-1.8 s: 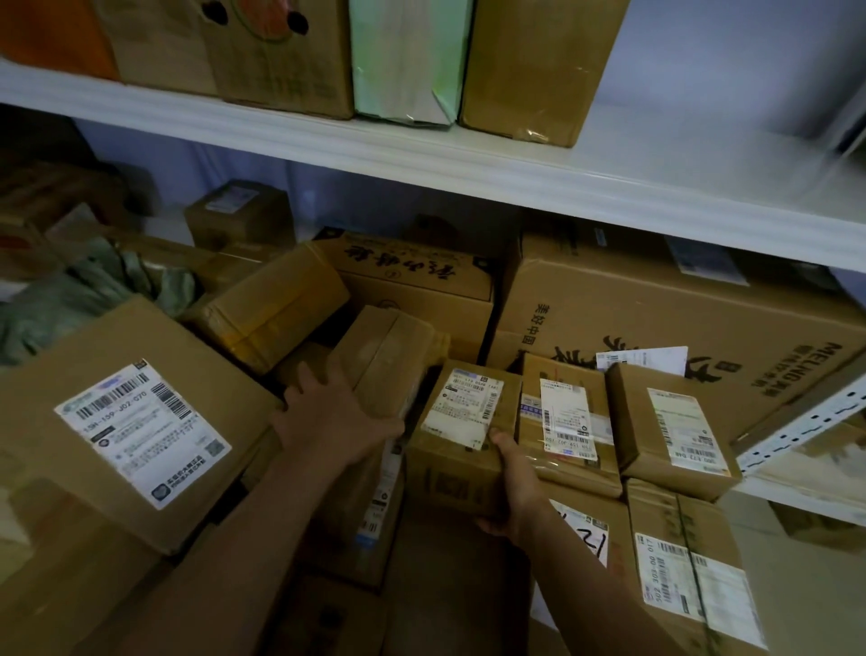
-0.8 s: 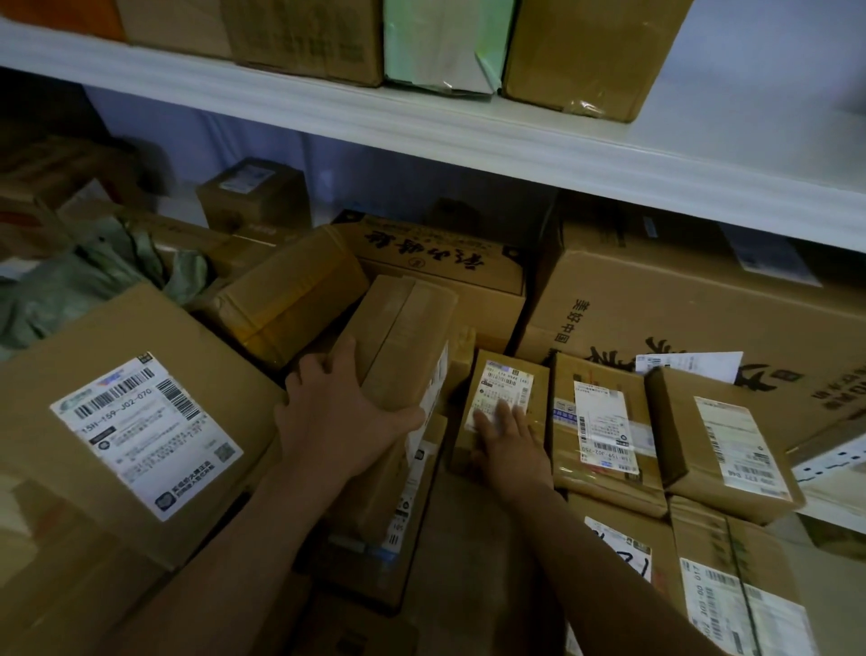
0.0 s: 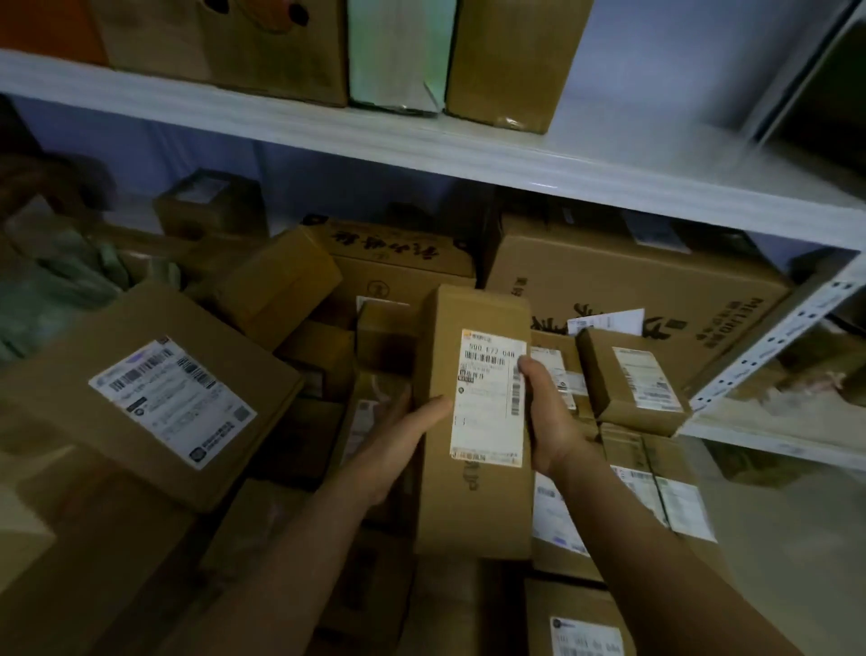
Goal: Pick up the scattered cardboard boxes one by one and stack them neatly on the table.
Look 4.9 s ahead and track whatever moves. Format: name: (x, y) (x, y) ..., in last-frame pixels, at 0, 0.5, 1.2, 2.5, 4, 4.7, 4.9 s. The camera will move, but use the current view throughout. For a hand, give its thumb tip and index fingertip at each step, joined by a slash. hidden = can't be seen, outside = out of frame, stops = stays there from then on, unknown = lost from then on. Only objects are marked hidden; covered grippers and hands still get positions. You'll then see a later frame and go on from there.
long box with orange-marked label: (476, 419) (477, 520) (472, 529) (479, 475) stops
small box with handwritten label: (387, 335) (387, 335) (387, 335) (397, 324) (434, 325) (407, 292) (417, 294)
left hand: (466, 397)/(450, 379) (466, 497)/(463, 493) (456, 479)/(456, 487) (376, 319)/(373, 325) (390, 310)/(387, 326) (392, 293)/(391, 294) (399, 285)/(406, 293)
right hand: (519, 358)/(483, 369) (516, 459)/(500, 467) (506, 480)/(514, 468) (422, 332)/(425, 348) (470, 313)/(465, 313) (449, 362)/(455, 337) (439, 372)/(452, 336)

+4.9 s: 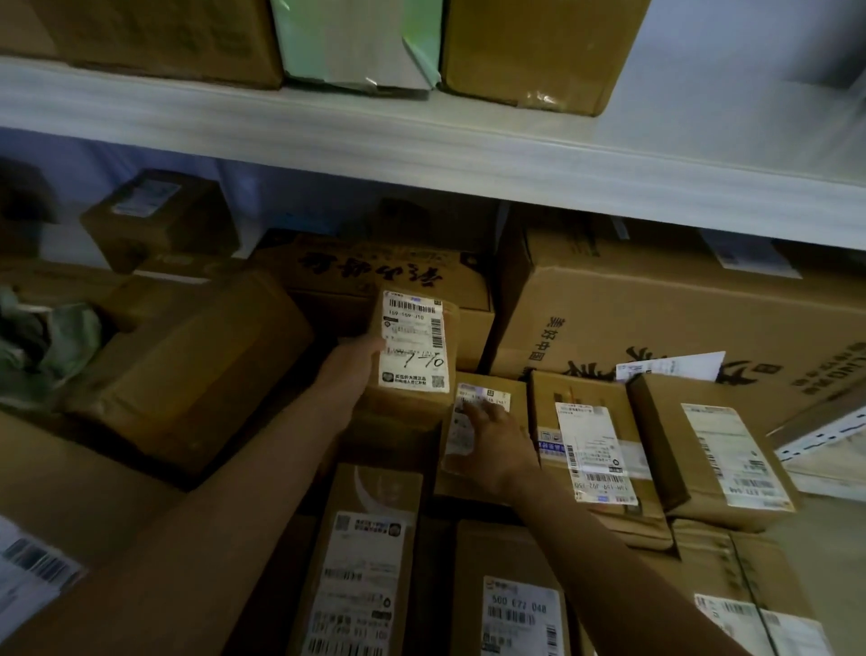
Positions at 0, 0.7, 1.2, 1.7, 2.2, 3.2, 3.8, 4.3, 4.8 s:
small box with handwritten label: (411, 354) (406, 407) (405, 414) stops
narrow box with blue-tab label: (360, 568) (360, 568) (360, 568) (359, 591) (381, 571) (365, 630) stops
left hand: (385, 344)/(397, 351) (380, 403)/(389, 404) (385, 420)/(386, 403) (355, 528)/(353, 559) (357, 579)/(375, 553) outside outside outside outside
right hand: (446, 455)/(463, 396) (449, 462)/(463, 399) (448, 475)/(463, 402) (418, 524)/(416, 529) (413, 575)/(415, 567) outside outside outside outside

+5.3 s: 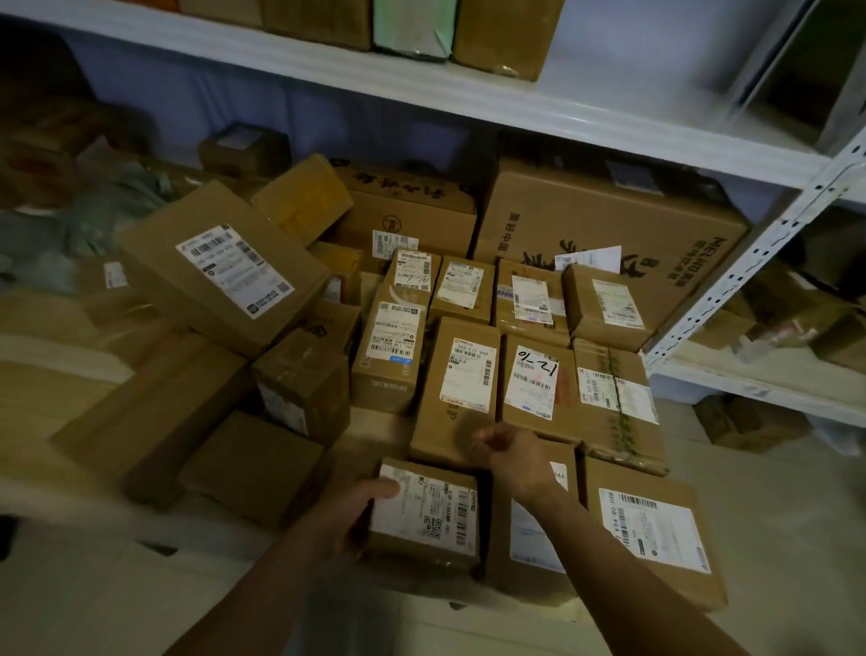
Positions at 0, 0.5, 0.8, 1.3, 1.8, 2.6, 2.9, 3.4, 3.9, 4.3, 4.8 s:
narrow box with taped-over label: (303, 385) (303, 385) (304, 380) (334, 383) (352, 377) (361, 441) (357, 453) (371, 458) (377, 419) stops
large flat box with white label: (225, 266) (225, 266) (225, 266) (225, 266) (225, 266) (225, 266) (225, 266) (225, 266) (225, 266) (242, 276) (259, 261)
left hand: (399, 490)/(407, 494) (385, 459)/(387, 459) (320, 398)/(239, 369) (327, 384)/(297, 334) (292, 353)/(311, 366) (354, 411)/(359, 403) (351, 431)/(359, 437) (363, 436)/(361, 422) (334, 318)/(335, 321) (184, 227)/(150, 219) (139, 185)/(156, 219)
right hand: (475, 446)/(470, 442) (439, 419)/(434, 418) (369, 400)/(376, 369) (321, 375)/(375, 327) (406, 356)/(391, 366) (387, 358)/(396, 378) (418, 375)/(428, 375) (397, 421)/(414, 373) (385, 337)/(389, 312) (319, 290)/(314, 300) (291, 250)/(305, 276)

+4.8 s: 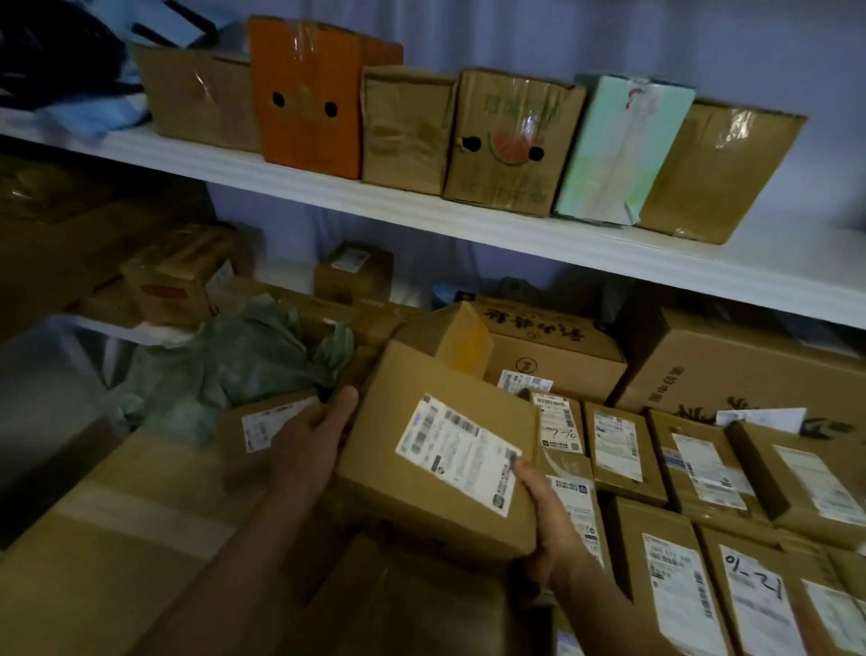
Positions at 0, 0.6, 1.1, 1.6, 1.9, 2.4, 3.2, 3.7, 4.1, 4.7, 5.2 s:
large flat box with white label: (440, 449) (554, 387) (504, 362) (493, 366) (548, 380) (583, 398) (602, 393) (591, 393) (581, 397) (559, 398) (572, 412)
box wrapped in yellow tape: (447, 338) (419, 375) (356, 362) (314, 393) (296, 391) stops
small yellow-taped box with red-edged label: (482, 432) (482, 432) (482, 432) (482, 432) (482, 432) (486, 428) (499, 406) (501, 405) (500, 408) stops
box with printed heart logo: (472, 510) (472, 510) (472, 510) (472, 510) (472, 510) (472, 510) (472, 510) (472, 510) (472, 510) (467, 509) (435, 437)
left hand: (349, 386)/(356, 419) (386, 346)/(357, 361) (346, 354)/(310, 368) (316, 386)/(279, 370) (465, 431)/(432, 393) (472, 450)/(488, 388) (484, 398)/(475, 392) (484, 387)/(475, 392) (487, 409)/(474, 416) (468, 549)/(494, 459) (467, 429)/(408, 384)
right hand: (504, 459)/(489, 467) (593, 407)/(579, 408) (541, 381)/(520, 382) (531, 376)/(541, 383) (591, 396)/(622, 411) (634, 418)/(623, 425) (653, 415)/(630, 424) (644, 417)/(622, 425) (628, 426)/(611, 432) (594, 434)/(585, 445) (611, 457)/(589, 456)

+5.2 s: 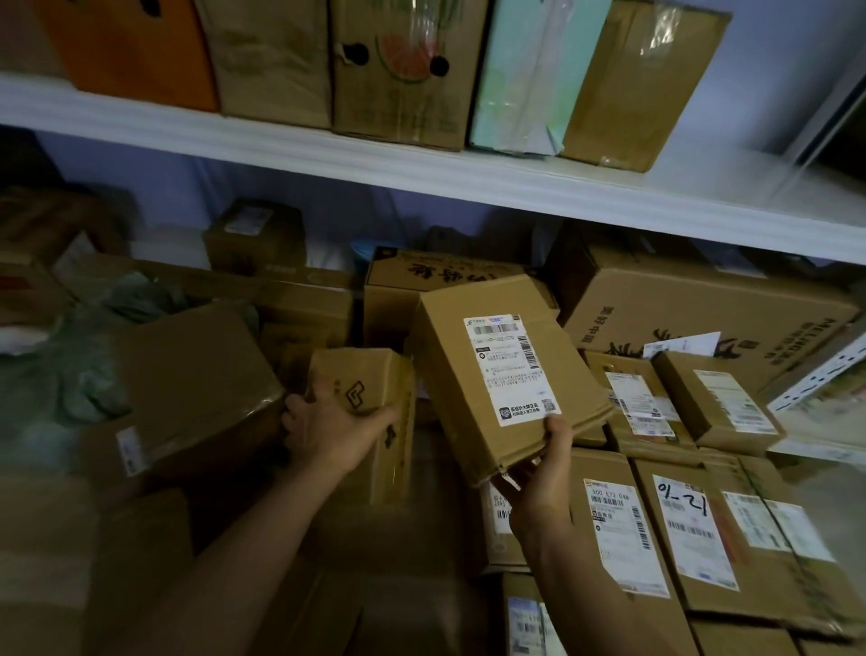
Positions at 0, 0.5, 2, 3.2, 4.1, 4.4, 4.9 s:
large flat box with white label: (507, 372) (476, 389) (414, 489) stops
box with printed heart logo: (360, 422) (337, 339) (326, 366) stops
small box with purple-printed tape: hidden hidden outside outside outside (456, 633) outside
left hand: (394, 409)/(322, 366) (385, 345)/(336, 309) (389, 479)/(391, 489) (360, 576)/(355, 561) (376, 571)/(365, 539) (441, 654)/(460, 648) outside/(414, 614)
right hand: (549, 416)/(528, 415) (504, 419)/(503, 433) (458, 488)/(470, 481) (384, 642)/(388, 594) outside/(438, 623) (531, 642)/(465, 618) (545, 633)/(523, 628)

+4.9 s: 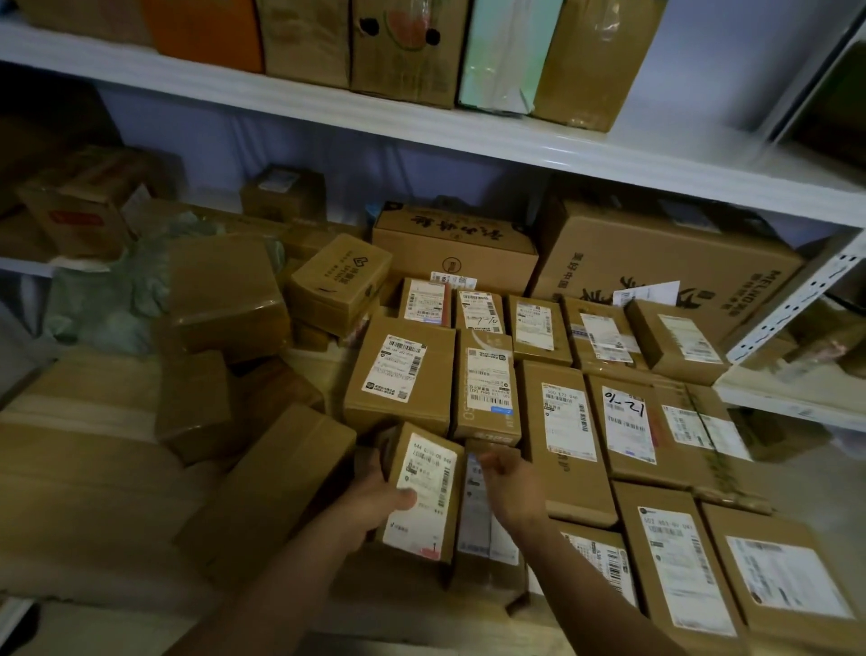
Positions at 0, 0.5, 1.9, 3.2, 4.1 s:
box with printed heart logo: (338, 283) (338, 283) (338, 283) (338, 283) (347, 264)
small box with purple-printed tape: (419, 498) (422, 499) (371, 496) (371, 496) hidden
medium oblong box with red-marked label: (268, 495) (268, 495) (309, 470) (322, 505) hidden
left hand: (414, 494)/(393, 447) (412, 476)/(409, 450) (267, 452)/(277, 450) (307, 464)/(313, 445) (374, 289)/(323, 240)
right hand: (489, 461)/(474, 462) (462, 468)/(456, 484) (347, 429)/(328, 453) (387, 470)/(391, 461) (389, 312)/(380, 309)

